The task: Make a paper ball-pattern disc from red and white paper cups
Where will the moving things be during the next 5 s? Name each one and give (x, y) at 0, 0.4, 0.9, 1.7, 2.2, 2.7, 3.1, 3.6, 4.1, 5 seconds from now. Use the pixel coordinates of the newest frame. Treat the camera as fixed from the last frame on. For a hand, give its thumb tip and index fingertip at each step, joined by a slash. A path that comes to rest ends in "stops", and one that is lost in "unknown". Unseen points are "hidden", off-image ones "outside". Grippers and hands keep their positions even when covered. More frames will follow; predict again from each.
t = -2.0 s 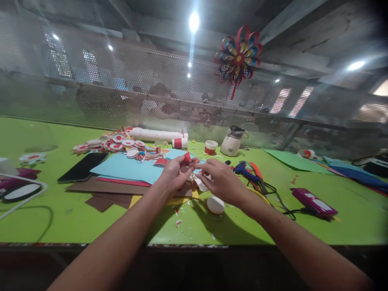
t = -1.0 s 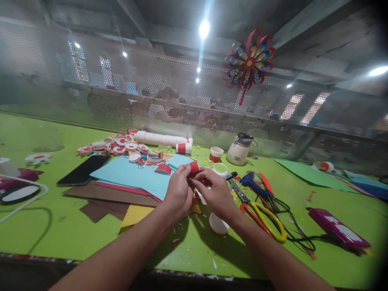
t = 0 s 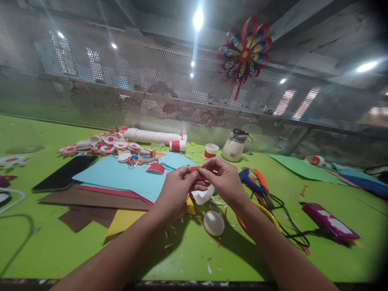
large scissors with red and yellow handles: (258, 213) (258, 213) (258, 213) (258, 213) (258, 213) (258, 213) (258, 213) (258, 213) (258, 213) (244, 206)
left hand: (204, 172)/(204, 173) (203, 171)/(199, 168) (197, 168)/(199, 172) (199, 172)/(196, 171) (199, 169)/(196, 172) (199, 172)/(192, 173) (201, 174)/(195, 175) (202, 171)/(199, 173) (199, 170)/(195, 173) (193, 165)/(189, 167)
right hand: (200, 170)/(203, 170) (202, 169)/(202, 174) (202, 170)/(204, 174) (199, 171)/(202, 174) (199, 171)/(202, 174) (202, 167)/(201, 174) (198, 172)/(201, 176) (199, 170)/(201, 175) (199, 168)/(199, 174) (257, 225)/(242, 198)

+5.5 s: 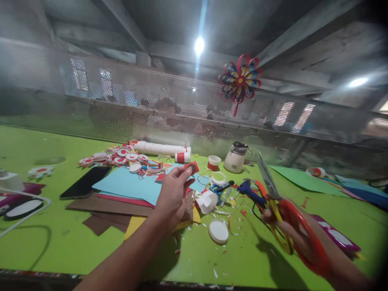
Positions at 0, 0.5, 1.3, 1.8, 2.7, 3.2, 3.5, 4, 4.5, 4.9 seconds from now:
small red paper cup piece: (192, 167) (183, 158) (185, 165) (185, 166) (186, 167) (187, 168) (191, 174) (200, 198) (204, 202) (203, 202)
large scissors with red and yellow handles: (279, 212) (211, 218) (203, 215) (204, 217) (203, 219) (205, 217) (224, 228) (264, 265) (271, 273) (271, 274)
left hand: (194, 167)/(191, 168) (186, 160)/(183, 161) (188, 164)/(188, 164) (189, 166)/(187, 166) (191, 167)/(189, 167) (191, 168)/(189, 169) (195, 173)/(191, 177) (204, 200)/(198, 203) (210, 202)/(205, 205) (209, 203)/(202, 207)
right hand: (268, 220)/(262, 204) (210, 232)/(200, 218) (200, 226)/(197, 211) (201, 228)/(198, 212) (200, 228)/(196, 216) (202, 226)/(197, 222) (231, 233)/(212, 228) (268, 285)/(240, 252) (270, 287)/(249, 259) (267, 289)/(240, 251)

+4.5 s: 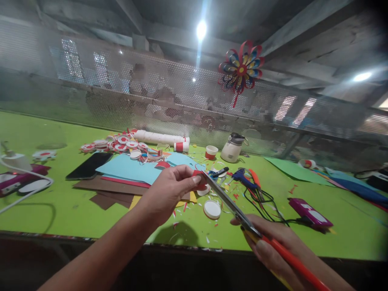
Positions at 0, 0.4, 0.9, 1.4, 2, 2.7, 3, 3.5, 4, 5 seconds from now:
small red paper cup piece: (200, 178) (199, 178) (200, 180) (201, 182) (199, 198) (204, 210) (203, 208) stops
large scissors with red and yellow handles: (252, 229) (251, 229) (252, 231) (254, 233) (274, 250) (289, 263) (284, 261) (281, 255) stops
left hand: (205, 178)/(201, 181) (204, 179)/(198, 183) (206, 180)/(200, 183) (206, 182)/(197, 185) (202, 203)/(199, 205) (215, 218)/(208, 220) (213, 215)/(207, 217) (213, 213)/(205, 213) (213, 216)/(204, 214) (216, 213)/(205, 213)
right hand: (250, 240)/(236, 223) (248, 242)/(229, 218) (248, 246)/(228, 217) (250, 245)/(233, 223) (289, 286)/(255, 240) outside/(267, 246) outside/(260, 249) (292, 285)/(262, 240) (286, 284)/(260, 243) (273, 278)/(256, 255)

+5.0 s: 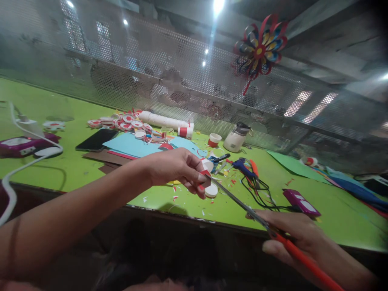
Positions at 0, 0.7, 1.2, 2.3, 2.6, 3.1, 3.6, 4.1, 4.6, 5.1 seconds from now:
small red paper cup piece: (206, 178) (206, 178) (206, 180) (205, 186) (214, 194) (203, 195) (202, 183) (204, 186) (211, 185) (212, 169)
large scissors with red and yellow handles: (268, 227) (265, 223) (263, 222) (273, 193) (251, 180) (268, 184) (247, 197) (252, 194) stops
left hand: (216, 184)/(205, 184) (213, 186)/(205, 183) (214, 188)/(205, 186) (214, 189)/(203, 190) (224, 201)/(215, 198) (210, 198)/(204, 198) (207, 185)/(203, 187) (210, 194)/(206, 192) (211, 189)/(212, 189) (208, 172)/(209, 172)
right hand: (258, 241)/(246, 225) (257, 239)/(247, 209) (255, 237)/(250, 210) (258, 200)/(253, 188) (234, 191)/(228, 173) (249, 183)/(254, 173) (246, 198)/(248, 192) (207, 193)/(203, 195) (212, 189)/(213, 197) (211, 174)/(207, 178)

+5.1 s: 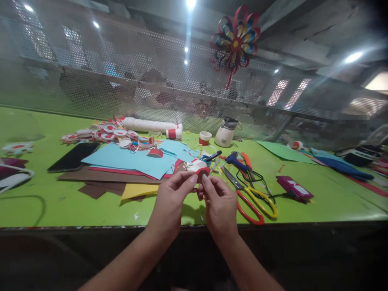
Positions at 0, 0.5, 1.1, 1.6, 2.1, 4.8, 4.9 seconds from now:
small red paper cup piece: (203, 172) (199, 175) (197, 178) (203, 180) (203, 183) (164, 144) (168, 146)
large scissors with red and yellow handles: (246, 192) (246, 192) (246, 192) (246, 192) (246, 192) hidden (194, 194)
left hand: (198, 177)/(200, 176) (200, 180)/(200, 181) (199, 182)/(197, 183) (192, 180)/(198, 182) (205, 187)/(204, 188) (167, 146)/(161, 148) (170, 148)/(164, 150)

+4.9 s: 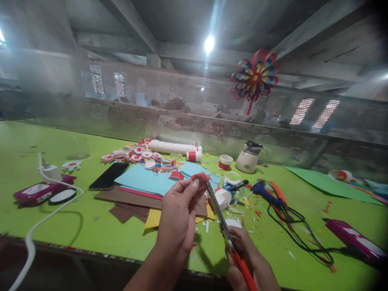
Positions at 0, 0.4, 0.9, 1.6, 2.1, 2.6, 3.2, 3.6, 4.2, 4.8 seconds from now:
small red paper cup piece: (199, 179) (206, 184) (209, 185) (213, 188) (211, 188) (212, 189) (212, 189) (211, 190) (210, 191) (206, 189)
large scissors with red and yellow handles: (227, 238) (230, 244) (234, 246) (237, 247) (237, 247) (238, 247) (237, 248) (236, 248) (237, 251) (242, 253)
left hand: (202, 181)/(196, 183) (208, 185)/(203, 187) (212, 188)/(207, 190) (216, 189)/(211, 192) (216, 190)/(212, 193) (218, 190)/(212, 193) (217, 190)/(212, 194) (215, 192)/(210, 195) (215, 192)/(208, 196) (210, 192)/(206, 195)
right hand: (225, 265)/(218, 236) (228, 266)/(220, 238) (241, 269)/(224, 245) (237, 270)/(228, 243) (239, 269)/(227, 241) (237, 269)/(226, 240) (233, 269)/(223, 244) (235, 269)/(224, 245) (233, 273)/(222, 249) (248, 275)/(230, 253)

